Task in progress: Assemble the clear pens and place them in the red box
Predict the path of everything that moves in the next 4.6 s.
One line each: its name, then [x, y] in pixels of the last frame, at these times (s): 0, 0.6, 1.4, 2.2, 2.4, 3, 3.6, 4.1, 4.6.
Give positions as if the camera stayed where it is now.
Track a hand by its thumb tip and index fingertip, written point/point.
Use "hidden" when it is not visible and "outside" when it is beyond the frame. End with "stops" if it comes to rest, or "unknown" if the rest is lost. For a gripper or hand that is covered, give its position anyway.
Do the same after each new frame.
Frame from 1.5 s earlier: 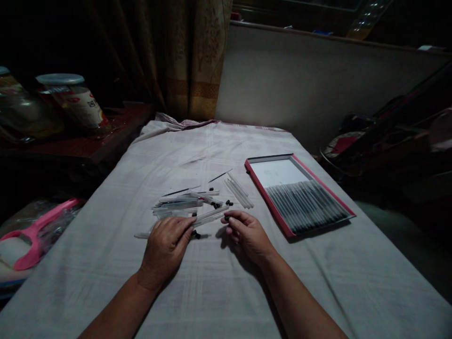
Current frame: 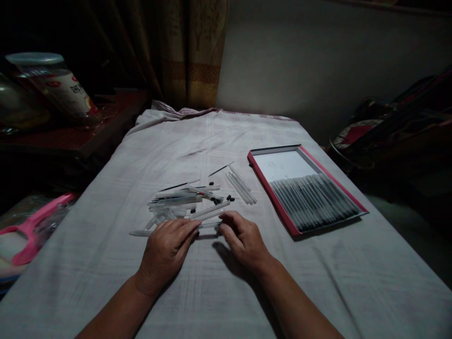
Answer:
clear pen barrel: [208, 225] [208, 225] [208, 226] [209, 227] [209, 226] [208, 232] [232, 228] stops
left hand: [195, 232]/[201, 224] [195, 232]/[201, 224] [195, 233]/[201, 224] [197, 233]/[202, 226] [197, 233]/[203, 225] [200, 238]/[206, 229] [168, 224]/[171, 217] [185, 213]/[183, 214] [185, 214]/[190, 217]
right hand: [222, 225]/[218, 225] [222, 227]/[218, 227] [223, 228]/[219, 228] [223, 225]/[226, 240] [223, 226]/[226, 240] [220, 233]/[215, 235] [251, 234]/[244, 232] [251, 233]/[243, 229] [251, 232]/[244, 224]

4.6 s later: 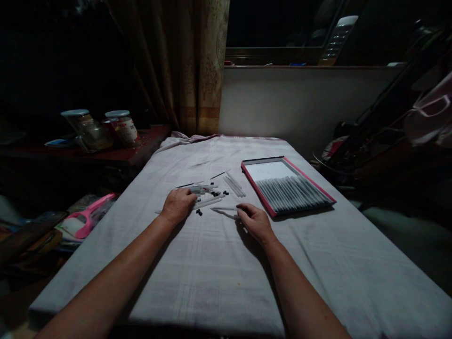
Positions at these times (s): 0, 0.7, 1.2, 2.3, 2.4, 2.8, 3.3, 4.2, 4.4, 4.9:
clear pen barrel: [226, 208] [223, 208] [219, 214] [217, 214] [240, 196] [309, 186] [308, 188] hidden hidden hidden
clear pen cap: [195, 195] [201, 205] [204, 213] [204, 213] [228, 192] [301, 177] [300, 179] hidden hidden hidden
left hand: [193, 201]/[196, 203] [206, 209]/[204, 208] [207, 216]/[207, 214] [209, 215]/[208, 208] [207, 212]/[203, 201] [204, 211]/[203, 209] [205, 213]/[204, 210] [190, 197]/[191, 205] stops
right hand: [238, 211]/[235, 208] [240, 208]/[236, 207] [235, 213]/[231, 212] [232, 216]/[227, 218] [256, 200]/[251, 200] [315, 189]/[315, 188] [315, 194]/[313, 191] [222, 181]/[219, 179] [216, 178]/[214, 177] [217, 189]/[217, 192]

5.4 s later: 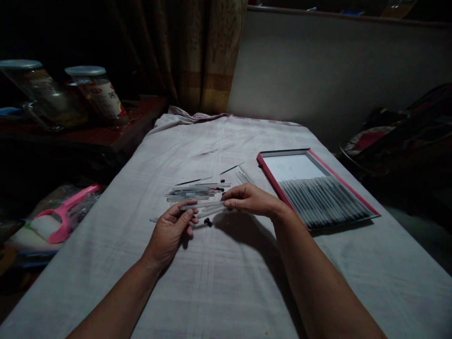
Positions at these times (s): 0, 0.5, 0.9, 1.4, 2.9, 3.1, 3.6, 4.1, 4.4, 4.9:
clear pen barrel: [189, 207] [181, 209] [181, 206] [183, 206] [170, 201] [168, 201] [167, 204] [167, 203] [172, 207] [171, 207]
black ink refill: hidden hidden hidden hidden [219, 190] [218, 191] [210, 195] [210, 196] [204, 200] [177, 205]
left hand: [196, 211]/[195, 203] [191, 207]/[193, 205] [188, 203]/[193, 204] [189, 204]/[193, 204] [173, 199]/[178, 198] [172, 197]/[178, 197] [180, 199]/[182, 199] [180, 201]/[183, 199] [187, 203]/[189, 201] [176, 204]/[182, 199]
right hand: [224, 206]/[220, 209] [229, 188]/[224, 192] [224, 185]/[223, 182] [225, 191]/[227, 188] [238, 190]/[238, 196] [239, 193]/[241, 198] [232, 195]/[232, 200] [231, 194]/[232, 199] [222, 196]/[221, 202] [221, 183]/[217, 183]

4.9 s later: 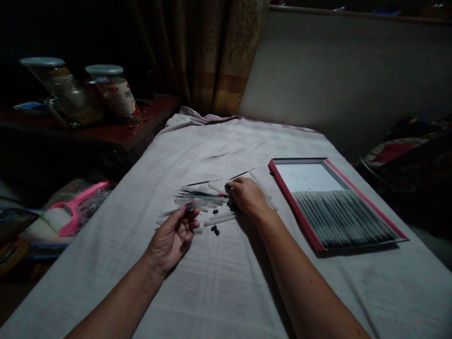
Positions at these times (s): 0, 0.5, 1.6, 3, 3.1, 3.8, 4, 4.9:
clear pen barrel: [179, 211] [176, 210] [180, 213] [194, 225] stops
black ink refill: [185, 209] [179, 209] [183, 212] [195, 225] stops
black pen end plug: [228, 187] [219, 195] [222, 197] [230, 224] [230, 224] [231, 224] [230, 223] [231, 228]
left hand: [184, 208]/[191, 204] [187, 206]/[191, 201] [193, 210]/[196, 206] [214, 224]/[216, 220] [215, 224]/[217, 220] [212, 223]/[216, 221] [211, 224]/[215, 222] [213, 227]/[217, 223]
right hand: [231, 189]/[226, 187] [221, 196]/[214, 195] [221, 198]/[224, 198] [232, 223]/[229, 228] [230, 226]/[228, 221] [232, 228]/[231, 226] [231, 228]/[230, 226] [232, 224]/[232, 240]

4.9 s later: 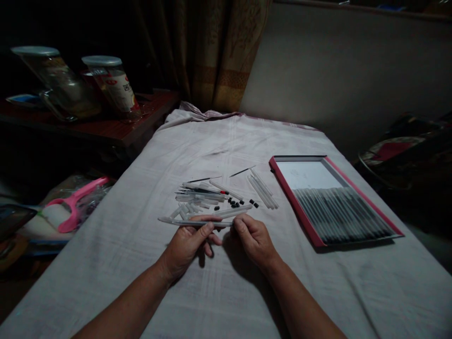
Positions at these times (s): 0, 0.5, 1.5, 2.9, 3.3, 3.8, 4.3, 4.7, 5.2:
clear pen barrel: [196, 223] [197, 225] [247, 208] [234, 230] [233, 233] [232, 232] [331, 194] [363, 207] [359, 209]
black ink refill: [197, 223] [197, 225] [247, 208] [234, 230] [233, 233] [232, 232] [331, 194] [363, 207] [359, 209]
clear pen cap: hidden hidden hidden [216, 229] [220, 232] [219, 231] [318, 179] [352, 192] [348, 192]
left hand: [216, 223]/[219, 220] [219, 226]/[224, 221] [193, 208]/[196, 202] [218, 233]/[222, 227] [218, 235]/[223, 232] [217, 235]/[222, 231] [213, 223]/[214, 209] [215, 224]/[216, 212] [201, 216]/[203, 204]
right hand: [235, 220]/[234, 236] [232, 225]/[229, 237] [266, 219]/[260, 216] [254, 235]/[245, 231] [252, 237]/[246, 242] [252, 238]/[244, 242] [344, 206]/[335, 202] [369, 212]/[366, 210] [361, 214]/[358, 211]

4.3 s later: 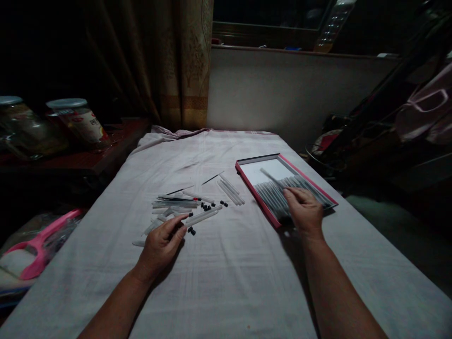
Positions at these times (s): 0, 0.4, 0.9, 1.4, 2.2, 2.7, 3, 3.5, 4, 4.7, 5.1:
clear pen barrel: [277, 184] [307, 190] [306, 191] hidden hidden hidden hidden hidden hidden hidden hidden
black ink refill: [277, 184] [307, 190] [306, 191] hidden hidden hidden hidden hidden hidden hidden hidden
clear pen cap: [266, 173] [298, 179] [297, 180] hidden hidden hidden hidden hidden hidden hidden hidden
black ink refill: hidden hidden hidden hidden hidden hidden hidden hidden [183, 201] [209, 204] [210, 204]
left hand: [184, 228]/[186, 216] [186, 228]/[188, 218] [173, 224]/[175, 213] [169, 217]/[161, 204] [165, 212]/[165, 201] [163, 213]/[164, 201] [173, 219]/[174, 203] [173, 220]/[175, 216] stops
right hand: [285, 190]/[282, 189] [311, 193]/[311, 192] [307, 196]/[307, 193] [271, 188]/[265, 184] [212, 201]/[214, 201] [213, 201]/[214, 200] [206, 206]/[206, 206] [202, 202]/[203, 204] [201, 206]/[201, 203] [226, 202]/[225, 201] [230, 201]/[230, 201]

